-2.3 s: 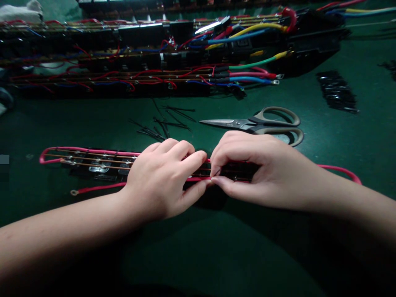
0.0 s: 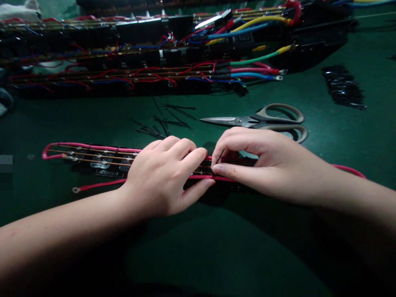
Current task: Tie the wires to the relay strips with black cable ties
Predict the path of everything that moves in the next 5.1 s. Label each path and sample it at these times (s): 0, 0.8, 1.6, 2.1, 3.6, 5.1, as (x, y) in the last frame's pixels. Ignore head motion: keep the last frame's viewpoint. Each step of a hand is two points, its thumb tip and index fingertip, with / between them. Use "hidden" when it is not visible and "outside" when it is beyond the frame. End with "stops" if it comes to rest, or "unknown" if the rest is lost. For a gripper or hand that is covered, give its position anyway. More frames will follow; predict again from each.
black cable tie: (218, 161) (217, 166) (218, 163) (217, 165) (213, 181) (213, 183)
left hand: (210, 175)/(199, 158) (209, 174)/(198, 160) (208, 174)/(198, 159) (210, 174)/(197, 159) (206, 190)/(214, 187) (203, 200)/(213, 199)
right hand: (214, 167)/(214, 172) (217, 174)/(218, 177) (213, 172)/(215, 174) (215, 170)/(216, 176) (214, 177)/(218, 183) (212, 179)/(216, 179)

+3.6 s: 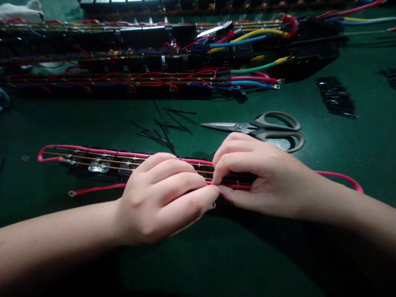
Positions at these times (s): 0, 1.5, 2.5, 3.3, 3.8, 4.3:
left hand: (206, 196)/(215, 193) (204, 206)/(214, 205) (212, 223)/(215, 218) (211, 235)/(215, 220) (211, 236)/(217, 220) (209, 233)/(217, 218)

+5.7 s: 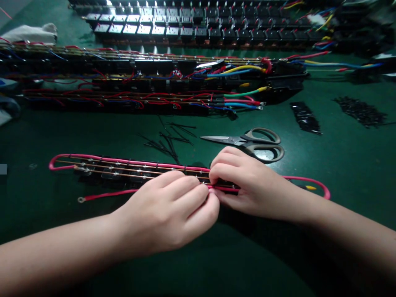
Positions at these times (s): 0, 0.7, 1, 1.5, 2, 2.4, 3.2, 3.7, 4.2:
black relay strip with looped red wire: (191, 177) (191, 177) (194, 178) (206, 182) (212, 184) stops
left hand: (206, 204)/(212, 197) (174, 182)/(179, 174) (173, 181)/(178, 172) (188, 188)/(189, 173) (193, 185)/(196, 173) (192, 188)/(196, 175) (192, 188)/(197, 173) (159, 145)/(161, 139) (156, 148)/(158, 142)
right hand: (212, 187)/(216, 189) (210, 187)/(215, 188) (211, 187)/(216, 187) (212, 188)/(209, 177) stops

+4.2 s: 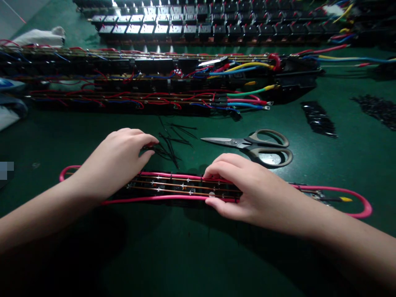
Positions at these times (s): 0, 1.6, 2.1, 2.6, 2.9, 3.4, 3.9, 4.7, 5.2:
black cable tie: hidden (160, 152) (157, 150) (169, 171) (180, 187) (204, 228) (214, 189) (224, 167) (219, 170)
left hand: (154, 150)/(157, 143) (154, 148)/(152, 153) (150, 147)/(150, 152) (172, 197)/(180, 204) (188, 221)/(197, 231) (192, 223)/(197, 239) (188, 194)/(187, 183) (198, 198)/(197, 179) (199, 197)/(197, 181)

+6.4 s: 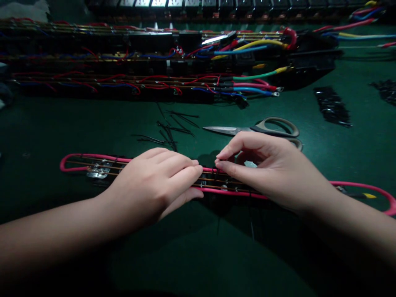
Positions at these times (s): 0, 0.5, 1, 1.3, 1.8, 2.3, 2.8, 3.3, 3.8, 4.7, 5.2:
black cable tie: (217, 169) (216, 172) (214, 176) (213, 178) (211, 194) (214, 186) (215, 181) (212, 185) stops
left hand: (200, 188)/(198, 173) (208, 201)/(218, 204) (205, 193)/(209, 200) (206, 191)/(210, 198) (204, 194)/(211, 198) (205, 199)/(208, 198) (211, 194)/(211, 201) stops
right hand: (215, 164)/(218, 165) (215, 164)/(217, 164) (216, 167)/(216, 166) (216, 170)/(215, 174) (219, 176)/(214, 178) (218, 174)/(216, 175) (219, 175)/(216, 174) (217, 181)/(214, 183) (219, 184)/(216, 188) stops

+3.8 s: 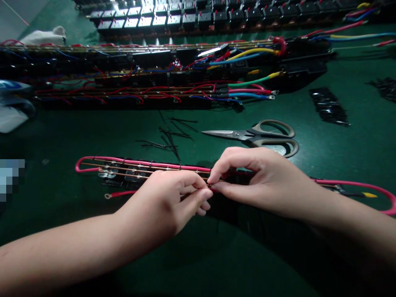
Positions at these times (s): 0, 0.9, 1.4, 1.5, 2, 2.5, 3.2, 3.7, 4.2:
left hand: (212, 192)/(210, 202) (210, 192)/(209, 203) (210, 191)/(208, 202) (210, 191)/(208, 201) (211, 191)/(208, 200) (211, 190)/(209, 200) (214, 188)/(208, 189) (207, 193)/(205, 192) (204, 193)/(209, 191)

